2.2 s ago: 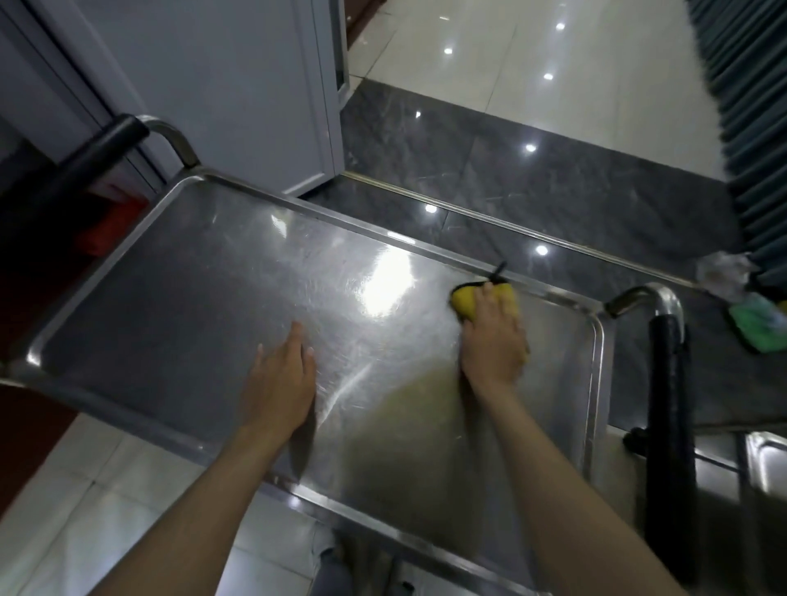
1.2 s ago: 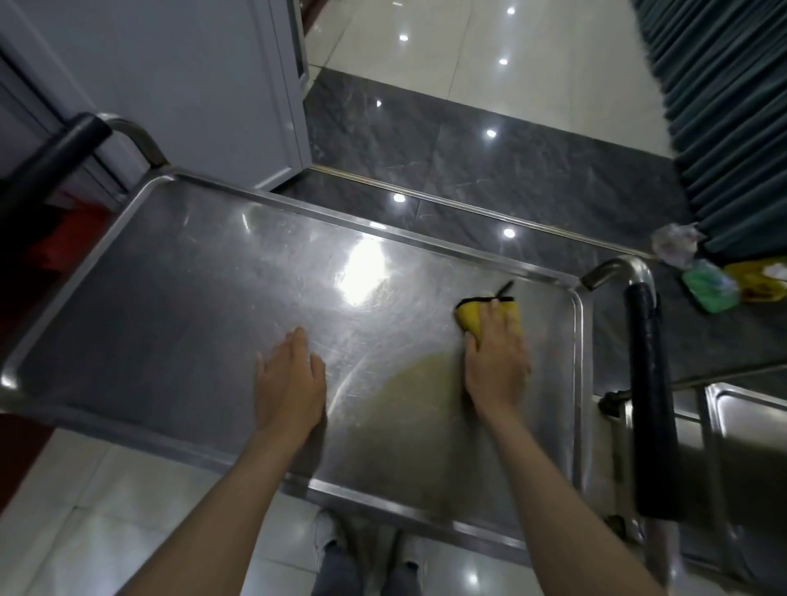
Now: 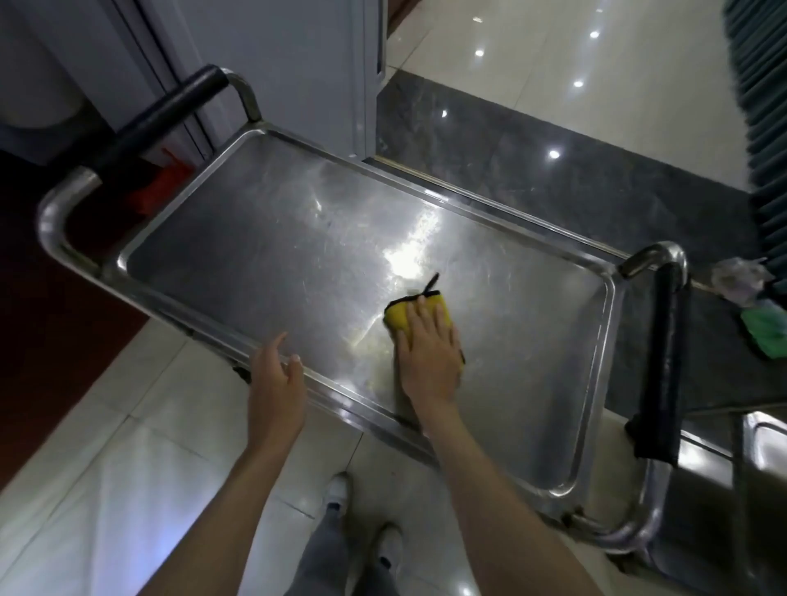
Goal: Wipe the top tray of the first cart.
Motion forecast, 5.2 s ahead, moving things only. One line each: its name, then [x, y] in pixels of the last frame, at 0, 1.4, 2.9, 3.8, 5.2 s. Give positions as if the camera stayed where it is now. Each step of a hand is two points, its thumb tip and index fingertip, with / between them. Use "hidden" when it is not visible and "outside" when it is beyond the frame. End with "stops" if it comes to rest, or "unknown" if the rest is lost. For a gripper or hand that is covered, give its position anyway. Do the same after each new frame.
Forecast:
yellow cloth with black trim: [421, 320] [488, 404] [383, 359] [438, 297] [308, 230]
left hand: [292, 353]/[285, 331] [289, 393]/[271, 344] [337, 327]/[332, 305] [385, 268]/[379, 253] [213, 206]/[216, 199]
right hand: [402, 329]/[412, 305] [476, 418]/[491, 390] [360, 381]/[368, 349] [431, 318]/[434, 290] [290, 250]/[295, 225]

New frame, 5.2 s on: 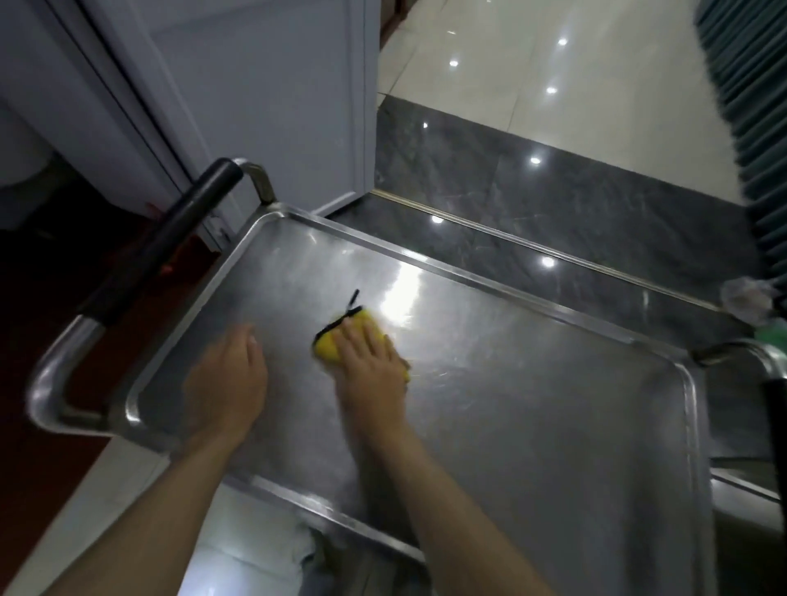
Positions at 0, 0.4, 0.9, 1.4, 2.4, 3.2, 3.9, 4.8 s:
yellow cloth with black trim: [353, 342] [392, 310] [354, 296] [359, 246] [234, 295] [352, 383] [570, 501] [497, 539]
left hand: [249, 341]/[248, 326] [169, 257]/[155, 215] [171, 257]/[154, 211] [170, 256]/[150, 209] [121, 247]/[103, 210] [149, 385]/[73, 326] [259, 486]/[228, 442] [327, 586]/[333, 551]
right hand: [334, 369]/[337, 337] [381, 329]/[386, 303] [338, 311]/[348, 286] [345, 258]/[357, 239] [214, 315]/[221, 283] [331, 395]/[354, 368] [555, 516]/[573, 488] [489, 569]/[491, 525]

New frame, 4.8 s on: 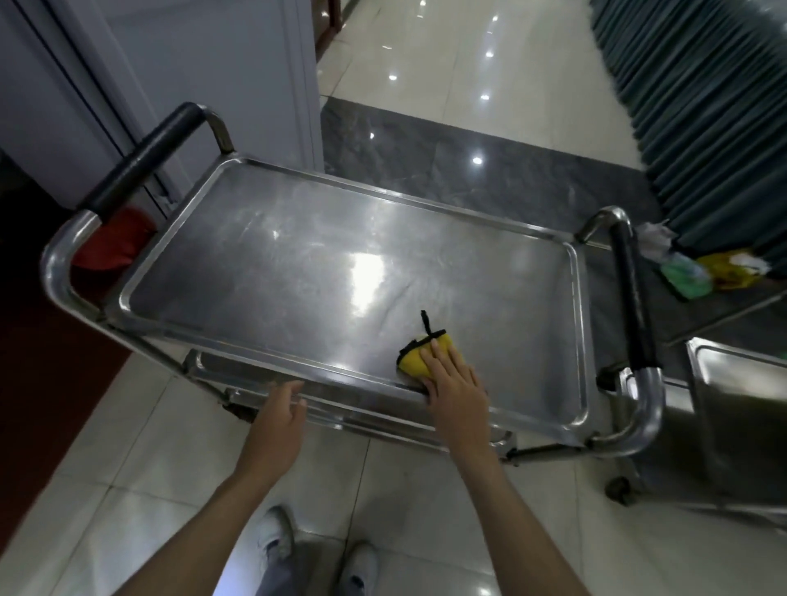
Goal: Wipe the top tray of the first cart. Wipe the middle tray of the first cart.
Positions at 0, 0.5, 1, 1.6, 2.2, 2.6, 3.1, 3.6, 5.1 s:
yellow cloth with black trim: [430, 359] [516, 409] [292, 485] [291, 397] [274, 383] [205, 354] [207, 348] [213, 327] [300, 345]
left hand: [301, 399]/[305, 383] [307, 427]/[321, 421] [188, 463]/[204, 451] [177, 404]/[175, 400] [166, 343]/[160, 341] [168, 345]/[164, 349] [167, 347]/[162, 350] [167, 349]/[162, 350] [166, 352]/[160, 357]
right hand: [426, 378]/[426, 353] [510, 429]/[517, 404] [305, 481]/[298, 468] [292, 399]/[299, 400] [272, 391]/[279, 374] [198, 359]/[193, 348] [201, 354]/[203, 339] [206, 331]/[215, 314] [289, 348]/[305, 333]

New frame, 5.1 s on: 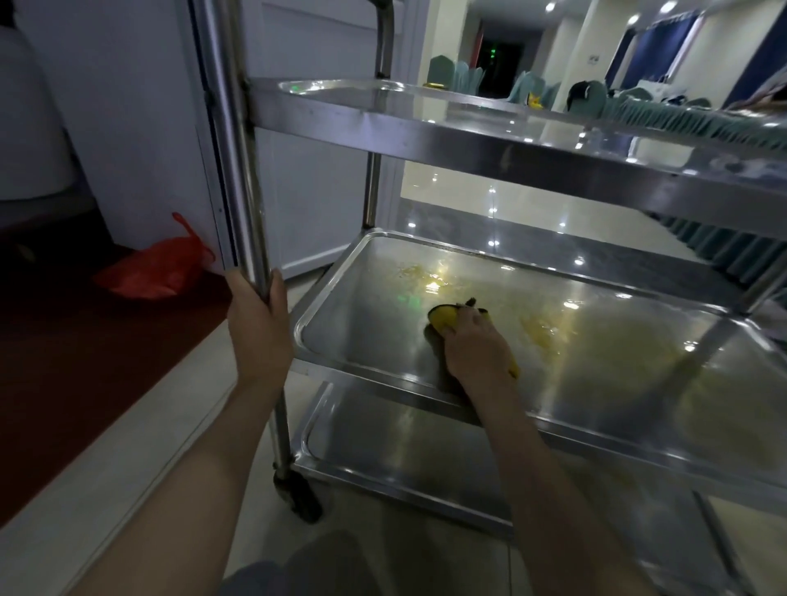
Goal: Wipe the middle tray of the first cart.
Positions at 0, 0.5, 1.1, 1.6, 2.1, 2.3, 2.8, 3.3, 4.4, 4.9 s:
yellow cloth with black trim: [460, 327] [356, 349] [349, 352] [537, 395] [469, 345] [502, 338] [612, 356] [500, 330] [698, 388] [670, 382]
left hand: [277, 273]/[262, 282] [280, 277]/[267, 284] [279, 278]/[265, 283] [396, 328]/[399, 286] [441, 337]/[433, 306] [444, 333]/[435, 307] [449, 338]/[443, 314] [434, 347]/[433, 312] [558, 360]/[540, 334] [571, 362]/[548, 343]
right hand: [445, 327]/[464, 310] [354, 356]/[358, 333] [335, 357]/[344, 344] [532, 407]/[535, 377] [455, 347]/[460, 331] [498, 343]/[502, 327] [600, 354]/[612, 355] [497, 337]/[502, 320] [697, 395]/[701, 378] [663, 387]/[666, 374]

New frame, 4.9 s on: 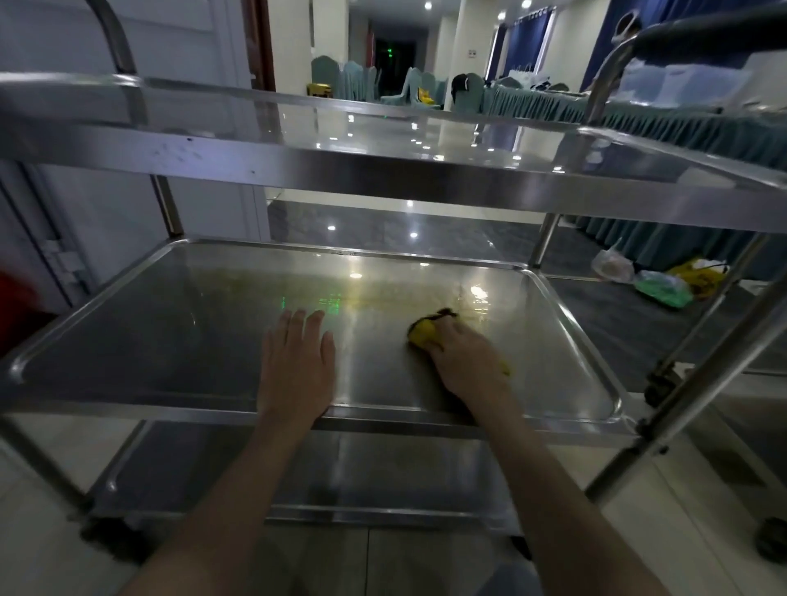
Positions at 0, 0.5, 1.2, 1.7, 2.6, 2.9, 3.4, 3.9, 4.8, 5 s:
yellow cloth with black trim: [439, 335] [491, 331] [393, 366] [569, 368] [546, 395] [353, 389] [410, 398] [299, 388] [247, 392] [134, 385]
left hand: [324, 335]/[317, 321] [319, 334]/[313, 332] [319, 335]/[315, 335] [325, 337]/[315, 333] [290, 333]/[292, 322] [188, 348]/[188, 341] [78, 354]/[85, 333] outside outside outside
right hand: [430, 341]/[438, 329] [482, 335]/[492, 322] [385, 373]/[387, 346] [563, 375]/[579, 373] [543, 402]/[555, 404] [344, 404]/[358, 384] [403, 406]/[422, 393] [294, 404]/[307, 382] [240, 404]/[261, 381] [119, 400]/[152, 379]

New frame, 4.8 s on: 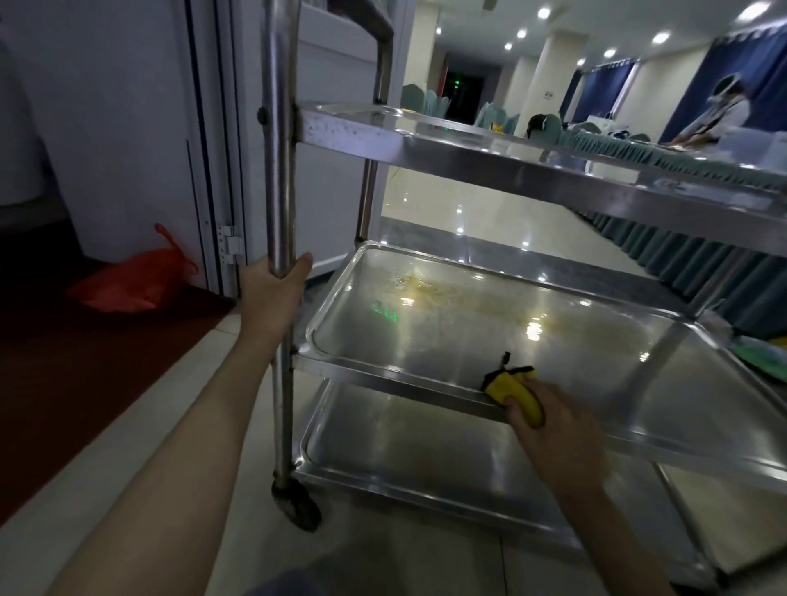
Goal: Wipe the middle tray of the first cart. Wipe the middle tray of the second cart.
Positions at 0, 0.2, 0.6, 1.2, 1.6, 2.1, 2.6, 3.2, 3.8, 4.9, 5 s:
yellow cloth with black trim: [514, 392] [419, 368] [332, 352] [324, 357] [426, 378] [639, 423] outside [591, 367] [631, 398] hidden hidden
left hand: [308, 253]/[299, 272] [308, 255]/[300, 275] [303, 255]/[295, 275] [304, 255]/[296, 275] [303, 252]/[295, 276] [427, 345]/[417, 318] [541, 365]/[530, 359] [541, 363]/[532, 355] [556, 360]/[564, 368] unknown
right hand: [513, 401]/[522, 384] [415, 379]/[426, 366] [320, 364]/[330, 341] [314, 375]/[325, 350] [425, 390]/[432, 368] [639, 433]/[640, 412] outside [585, 368]/[591, 350] [632, 381]/[623, 382] unknown

